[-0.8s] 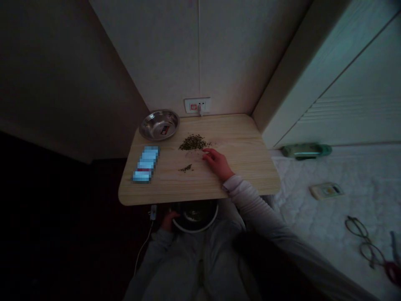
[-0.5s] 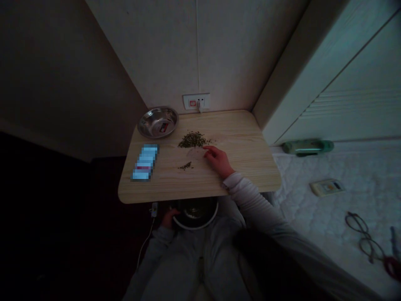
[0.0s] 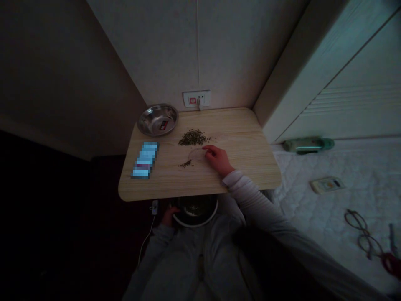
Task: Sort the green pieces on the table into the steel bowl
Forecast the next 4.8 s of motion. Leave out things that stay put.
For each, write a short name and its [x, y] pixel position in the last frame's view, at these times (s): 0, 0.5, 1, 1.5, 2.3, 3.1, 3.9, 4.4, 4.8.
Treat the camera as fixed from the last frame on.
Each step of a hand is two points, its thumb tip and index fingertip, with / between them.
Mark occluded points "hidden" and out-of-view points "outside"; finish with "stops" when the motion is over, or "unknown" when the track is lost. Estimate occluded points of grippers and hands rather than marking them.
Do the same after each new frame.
clear plastic protractor: [197, 155] [196, 158] [195, 161] [190, 165] [183, 171] [176, 182] [184, 170] [197, 160] [196, 164]
steel bowl with green beans: [195, 209] [195, 209] [195, 208] [192, 209] [186, 209] [184, 209] [185, 208] [197, 210] [195, 210]
left hand: [179, 210]/[178, 210] [179, 210]/[177, 209] [179, 210]/[178, 207] [177, 210]/[176, 208] [172, 209]/[171, 209] [169, 211]/[166, 209] [169, 209]/[166, 208] [177, 205]/[173, 203] [175, 207]/[176, 205]
right hand: [208, 154]/[203, 149] [206, 156]/[201, 152] [205, 159]/[200, 155] [202, 165]/[197, 160] [195, 174]/[189, 166] [188, 183]/[181, 177] [198, 168]/[192, 163] [208, 160]/[203, 155] [207, 162]/[202, 158]

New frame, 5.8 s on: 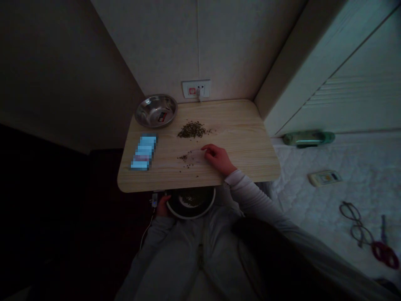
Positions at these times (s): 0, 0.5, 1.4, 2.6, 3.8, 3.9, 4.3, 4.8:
clear plastic protractor: [195, 156] [196, 165] [195, 175] [189, 158] [187, 162] stops
right hand: [207, 155]/[202, 151] [208, 162]/[202, 159] [208, 172]/[202, 169] [201, 159]/[196, 155] [199, 162]/[195, 158] stops

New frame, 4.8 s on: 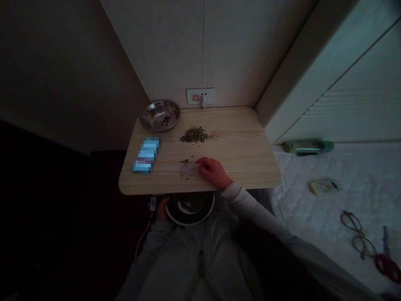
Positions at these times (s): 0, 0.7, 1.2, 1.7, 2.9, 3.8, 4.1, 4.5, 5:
clear plastic protractor: [189, 169] [188, 172] [188, 171] [188, 172] [187, 172] [190, 174] [195, 179] [202, 178] [200, 182]
right hand: [201, 168]/[196, 164] [200, 170]/[195, 167] [201, 169]/[196, 165] [200, 171]/[195, 166] [199, 171]/[194, 167] [202, 170]/[196, 167] [207, 177]/[202, 174] [217, 178]/[212, 174] [214, 181]/[209, 178]

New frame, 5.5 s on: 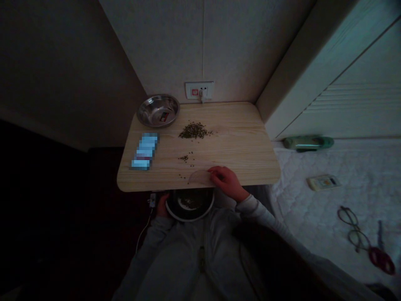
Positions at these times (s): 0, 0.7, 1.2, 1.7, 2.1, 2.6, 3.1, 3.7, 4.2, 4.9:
clear plastic protractor: [199, 177] [198, 178] [197, 179] [196, 182] [197, 173] [195, 167] [188, 173] [189, 169] [186, 175] [186, 181]
right hand: [213, 177]/[209, 173] [211, 178]/[207, 174] [210, 179]/[206, 174] [208, 180]/[204, 176] [210, 176]/[206, 170] [207, 170]/[204, 164] [199, 174]/[196, 170] [200, 170]/[197, 166] [198, 174]/[194, 170] [197, 178]/[193, 175]

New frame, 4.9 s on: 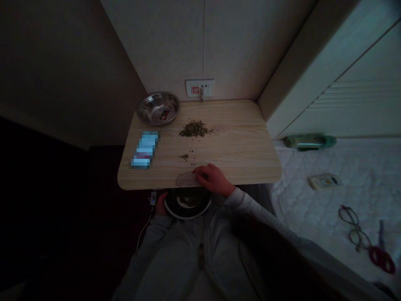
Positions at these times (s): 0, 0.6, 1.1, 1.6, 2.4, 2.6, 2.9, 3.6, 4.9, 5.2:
clear plastic protractor: [186, 180] [189, 172] [202, 167] [208, 163] [215, 141] [205, 150] [201, 153] [200, 160] stops
right hand: [197, 177]/[193, 173] [200, 174]/[196, 168] [212, 172]/[210, 167] [219, 168]/[219, 162] [225, 143]/[223, 139] [215, 149]/[212, 146] [212, 152]/[209, 149] [212, 156]/[208, 155] stops

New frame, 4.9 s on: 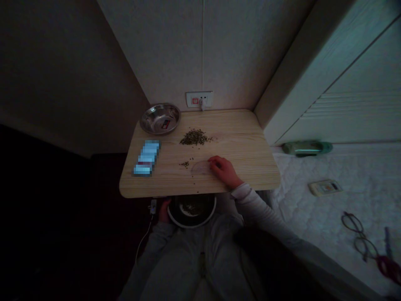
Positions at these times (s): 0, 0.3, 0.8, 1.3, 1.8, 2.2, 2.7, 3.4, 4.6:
clear plastic protractor: [200, 168] [200, 169] [198, 172] [198, 181] [197, 183] [196, 184] [196, 188] [194, 173] [220, 141]
right hand: [212, 165]/[208, 163] [211, 166]/[207, 164] [210, 169]/[206, 167] [209, 177]/[206, 174] [209, 180]/[205, 177] [208, 181]/[205, 179] [207, 184]/[203, 182] [206, 176]/[201, 174] [232, 143]/[229, 139]

